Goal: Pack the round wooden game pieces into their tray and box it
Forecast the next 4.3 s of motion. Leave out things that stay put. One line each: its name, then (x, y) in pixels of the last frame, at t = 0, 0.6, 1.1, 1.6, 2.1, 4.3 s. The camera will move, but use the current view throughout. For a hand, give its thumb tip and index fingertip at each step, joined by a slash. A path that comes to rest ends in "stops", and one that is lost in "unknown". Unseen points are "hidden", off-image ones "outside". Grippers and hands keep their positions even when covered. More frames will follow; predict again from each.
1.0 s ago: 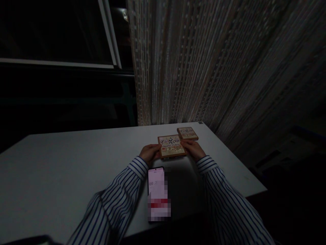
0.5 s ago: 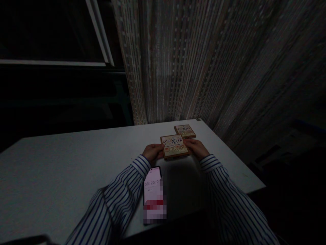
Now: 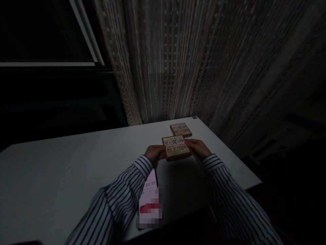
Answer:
square printed game box: (176, 147) (183, 147) (189, 148) stops
left hand: (167, 147)/(167, 147) (174, 147)/(175, 148) (180, 150)/(180, 151) (181, 149)/(181, 151) unknown
right hand: (184, 142)/(184, 142) (190, 143)/(189, 143) (196, 145)/(195, 145) (197, 145)/(196, 145) (197, 145)/(196, 145) (195, 151)/(193, 144)

